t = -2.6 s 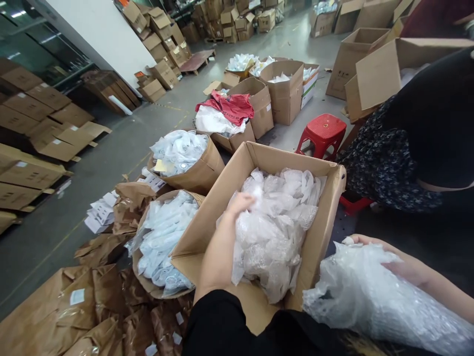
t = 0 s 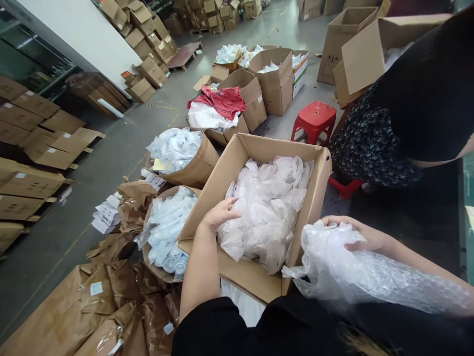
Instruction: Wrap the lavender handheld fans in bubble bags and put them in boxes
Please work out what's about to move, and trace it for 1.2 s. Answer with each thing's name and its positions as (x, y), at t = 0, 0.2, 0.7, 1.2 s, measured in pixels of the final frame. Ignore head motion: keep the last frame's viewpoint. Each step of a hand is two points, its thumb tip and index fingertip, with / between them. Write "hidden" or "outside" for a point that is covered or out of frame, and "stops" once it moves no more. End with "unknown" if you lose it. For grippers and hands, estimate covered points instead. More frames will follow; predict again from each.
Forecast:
bundle of bubble bags: (359, 269) (364, 278) (391, 275) (420, 271)
clear bubble bag: (241, 218) (248, 221) (300, 204) (331, 210)
left hand: (239, 209)/(236, 200) (251, 211)/(249, 212) (301, 230)/(297, 219) (312, 229)/(308, 226)
right hand: (345, 247)/(318, 227) (343, 265)/(318, 247) unknown

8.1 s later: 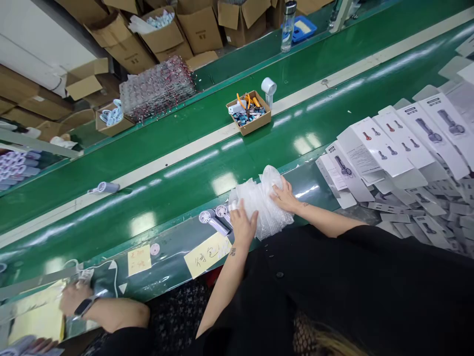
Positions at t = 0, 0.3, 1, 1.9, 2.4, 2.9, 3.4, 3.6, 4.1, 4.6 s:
bundle of bubble bags: (261, 206) (260, 200) (258, 206) (276, 202) stops
lavender handheld fan: (214, 222) (214, 222) (207, 226) (336, 235) (332, 234) (334, 230) (348, 216) (347, 219) (335, 205) (302, 180)
clear bubble bag: hidden hidden hidden (298, 196) (317, 189) (322, 232) (346, 219) (348, 219) (340, 206) (306, 180)
white printed fan box: (331, 176) (331, 176) (331, 176) (331, 176) (331, 176) (331, 176) (331, 176) (331, 176) (331, 176) (330, 160)
left hand: (257, 213)/(243, 199) (261, 214)/(258, 203) (213, 226)/(213, 229) (299, 204)/(299, 206) (306, 221)/(311, 218) (311, 224)/(312, 226) (317, 205)/(319, 207) (321, 202)/(318, 203) (318, 202)/(311, 196) (278, 177)/(267, 172)
right hand: (270, 197)/(271, 186) (266, 208)/(263, 192) (280, 195)/(280, 184) (333, 230)/(322, 215) (321, 219)/(321, 217) (328, 228)/(333, 228) (354, 218)/(354, 225) (357, 213)/(358, 220) (407, 184)/(419, 183) (367, 163)/(361, 157)

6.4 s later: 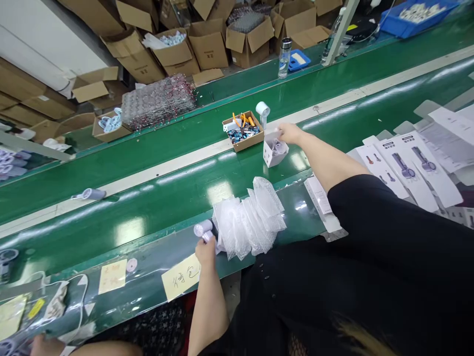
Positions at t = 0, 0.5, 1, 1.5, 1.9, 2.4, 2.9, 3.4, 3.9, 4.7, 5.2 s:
lavender handheld fan: (204, 231) (297, 195) (306, 226) (301, 236) (299, 248) (296, 255) (306, 261) (310, 243) (287, 238) (288, 222) (306, 212)
clear bubble bag: (268, 198) (266, 195) (279, 199) (271, 205) (271, 206) (272, 209) (284, 226) (295, 228) (273, 227) (278, 211) (293, 203)
white printed fan box: hidden hidden hidden hidden hidden (327, 196) (327, 196) (327, 196) (327, 196) (293, 199) (295, 198)
left hand: (212, 236)/(211, 241) (285, 208)/(282, 204) (278, 211)/(282, 212) (279, 225)/(282, 220) (267, 223)/(266, 225) (273, 251)/(281, 254) (292, 246)/(288, 247) (305, 265)/(300, 215) (279, 221)/(271, 207) (288, 226)/(287, 209) (300, 219)/(304, 200)

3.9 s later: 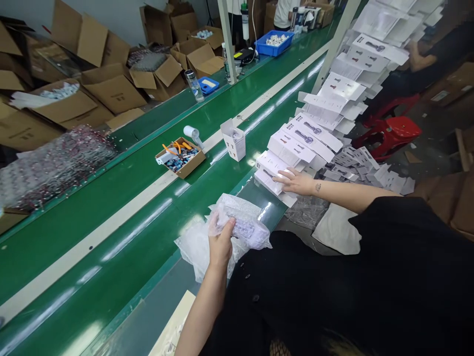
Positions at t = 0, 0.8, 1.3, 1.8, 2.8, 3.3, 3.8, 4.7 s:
lavender handheld fan: (243, 229) (241, 214) (251, 200) (253, 202) (259, 201) (258, 199) (249, 203) (232, 147)
clear bubble bag: (243, 229) (241, 214) (251, 200) (253, 202) (259, 201) (258, 199) (249, 203) (232, 147)
white printed fan box: (273, 179) (247, 196) (248, 194) (252, 198) (259, 198) (257, 197) (246, 198) (230, 149)
left hand: (233, 219)/(225, 211) (246, 219)/(240, 206) (253, 209)/(250, 192) (250, 217)/(243, 192) (245, 214)/(244, 202) (240, 212)/(246, 204) (244, 215)/(242, 206) (236, 213)/(239, 215)
right hand: (294, 187)/(285, 191) (248, 199)/(249, 201) (251, 198)/(251, 198) (254, 213)/(252, 189) (257, 208)/(260, 192) (252, 209)/(256, 195) unknown

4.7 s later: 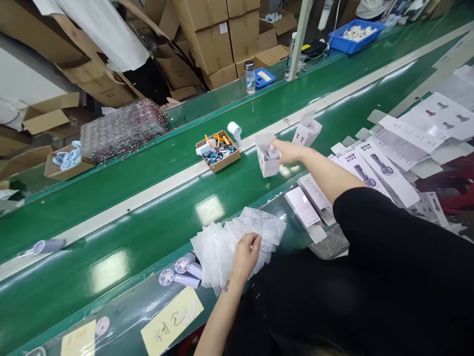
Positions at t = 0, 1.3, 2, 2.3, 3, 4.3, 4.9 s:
lavender handheld fan: (271, 155) (287, 145) (287, 145) (287, 145) (287, 145) hidden hidden
clear bubble bag: (271, 155) (287, 145) (287, 145) (287, 145) (287, 145) hidden hidden
white printed fan box: (268, 157) (288, 149) stops
lavender handheld fan: (178, 279) (187, 267) (311, 244) (298, 248) (298, 266) (300, 262) (291, 243)
clear bubble bag: (263, 226) (253, 239) (264, 219) (267, 227) (260, 228) (275, 228) (289, 243)
left hand: (257, 236)/(260, 238) (195, 273)/(190, 273) (276, 232)/(275, 235) (273, 232)/(270, 237) (276, 253)/(281, 252) (280, 253)/(278, 243) unknown
right hand: (281, 164)/(272, 152) (256, 248)/(257, 250) (305, 239)/(301, 233) (291, 242)/(287, 236) (287, 253)/(284, 239) (292, 244)/(295, 245) (303, 246)/(301, 244)

